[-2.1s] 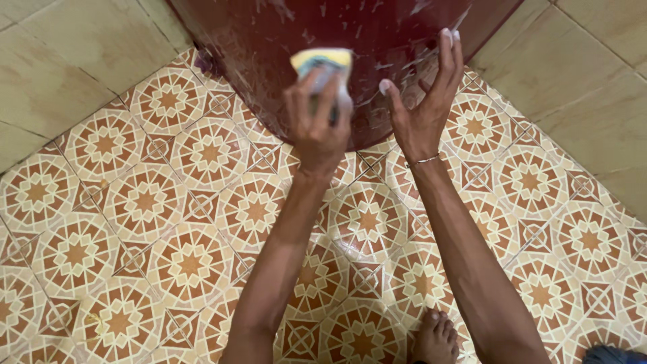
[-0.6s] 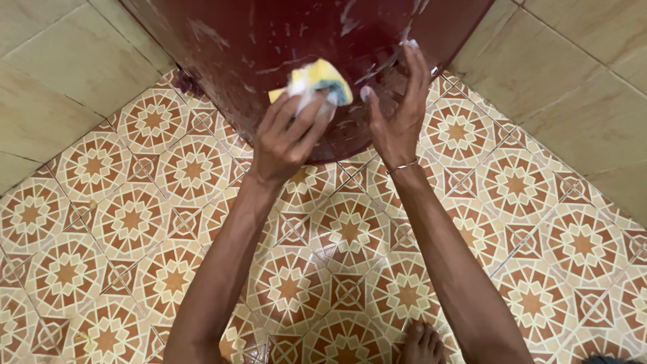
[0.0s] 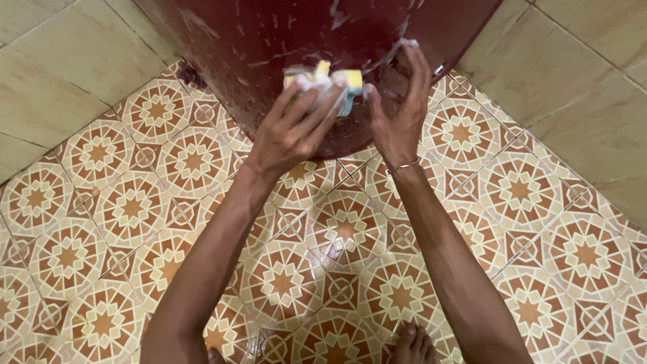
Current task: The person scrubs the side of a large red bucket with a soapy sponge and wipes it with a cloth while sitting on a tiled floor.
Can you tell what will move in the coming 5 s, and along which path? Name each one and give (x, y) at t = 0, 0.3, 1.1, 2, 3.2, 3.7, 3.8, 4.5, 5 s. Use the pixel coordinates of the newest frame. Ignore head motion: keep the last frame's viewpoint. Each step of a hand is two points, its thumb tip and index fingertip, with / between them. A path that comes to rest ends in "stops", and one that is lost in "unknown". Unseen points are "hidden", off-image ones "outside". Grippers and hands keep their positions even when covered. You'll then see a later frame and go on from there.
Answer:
yellow and green soapy sponge: (326, 85) (329, 88) (333, 89) (332, 115) (346, 116) (333, 122) (338, 124) (305, 127) (292, 142)
left hand: (325, 110)/(343, 100) (328, 112)/(347, 104) (328, 112)/(339, 99) (327, 133)/(335, 123) (335, 133)/(347, 122) (328, 138)/(334, 129) (330, 140)/(340, 132) (306, 139)/(303, 128) (299, 145)/(278, 138)
right hand: (367, 87)/(406, 43) (370, 81)/(408, 43) (406, 83)/(410, 43) (405, 103)/(414, 58) (397, 109)/(403, 72) (400, 109)/(405, 73) (396, 110)/(403, 73) (389, 111)/(398, 70) (387, 104)/(394, 67)

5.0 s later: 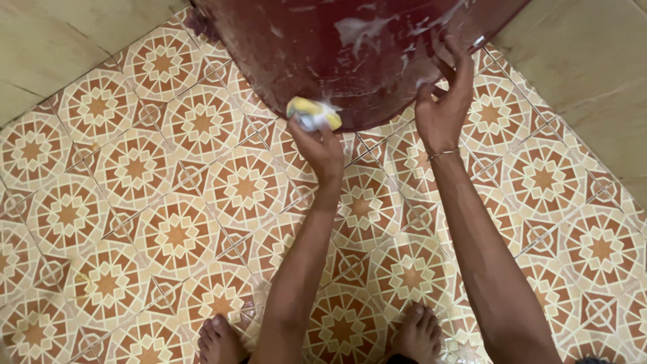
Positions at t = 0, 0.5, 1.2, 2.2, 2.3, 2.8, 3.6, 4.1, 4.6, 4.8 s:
yellow and green soapy sponge: (313, 114) (322, 117) (286, 103) (294, 101) (290, 95) (294, 95) (283, 83) (300, 86) stops
left hand: (321, 118)/(299, 108) (326, 123)/(316, 119) (291, 113)/(272, 103) (290, 103)/(282, 97) (279, 102)/(274, 96) (280, 93)/(275, 89) (286, 85)/(278, 81) (304, 88)/(293, 86) (301, 81)/(287, 77) (302, 78)/(290, 74)
right hand: (428, 80)/(447, 37) (421, 83)/(444, 34) (420, 83)/(447, 31) (418, 78)/(452, 32) (413, 79)/(452, 30) (413, 81)/(463, 37) (410, 79)/(463, 38) (409, 78)/(460, 37) (409, 75)/(463, 37) (406, 80)/(457, 34)

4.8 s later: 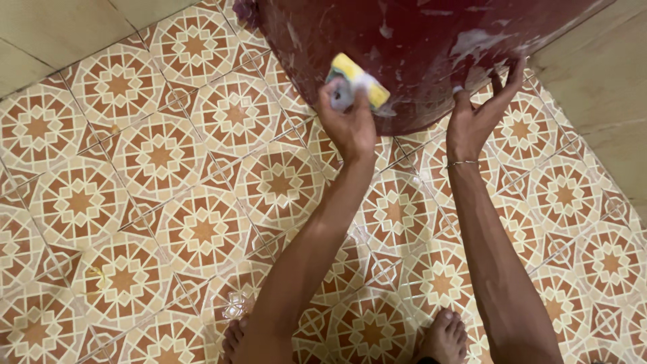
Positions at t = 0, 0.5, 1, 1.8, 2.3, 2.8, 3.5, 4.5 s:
yellow and green soapy sponge: (357, 84) (375, 83) (360, 79) (343, 80) (342, 66) (334, 62) (316, 42) (333, 65)
left hand: (359, 80)/(345, 75) (381, 84)/(358, 83) (365, 86)/(346, 82) (347, 80)/(334, 74) (346, 75)/(333, 66) (336, 69)/(324, 59) (322, 55)/(309, 37) (346, 81)/(336, 54)
right hand: (457, 93)/(521, 54) (455, 89)/(519, 55) (455, 85)/(521, 58) (458, 85)/(525, 56) (462, 82)/(525, 59) (457, 89)/(524, 64) (457, 98)/(516, 66) (456, 95)/(520, 59)

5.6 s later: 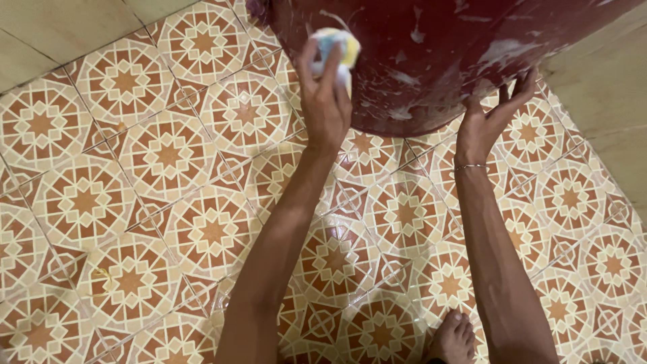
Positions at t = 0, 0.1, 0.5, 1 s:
yellow and green soapy sponge: (336, 57) (342, 64) (345, 56) (354, 59)
left hand: (338, 72)/(344, 50) (342, 79)/(350, 57) (349, 78)/(352, 53) (359, 80)/(365, 54)

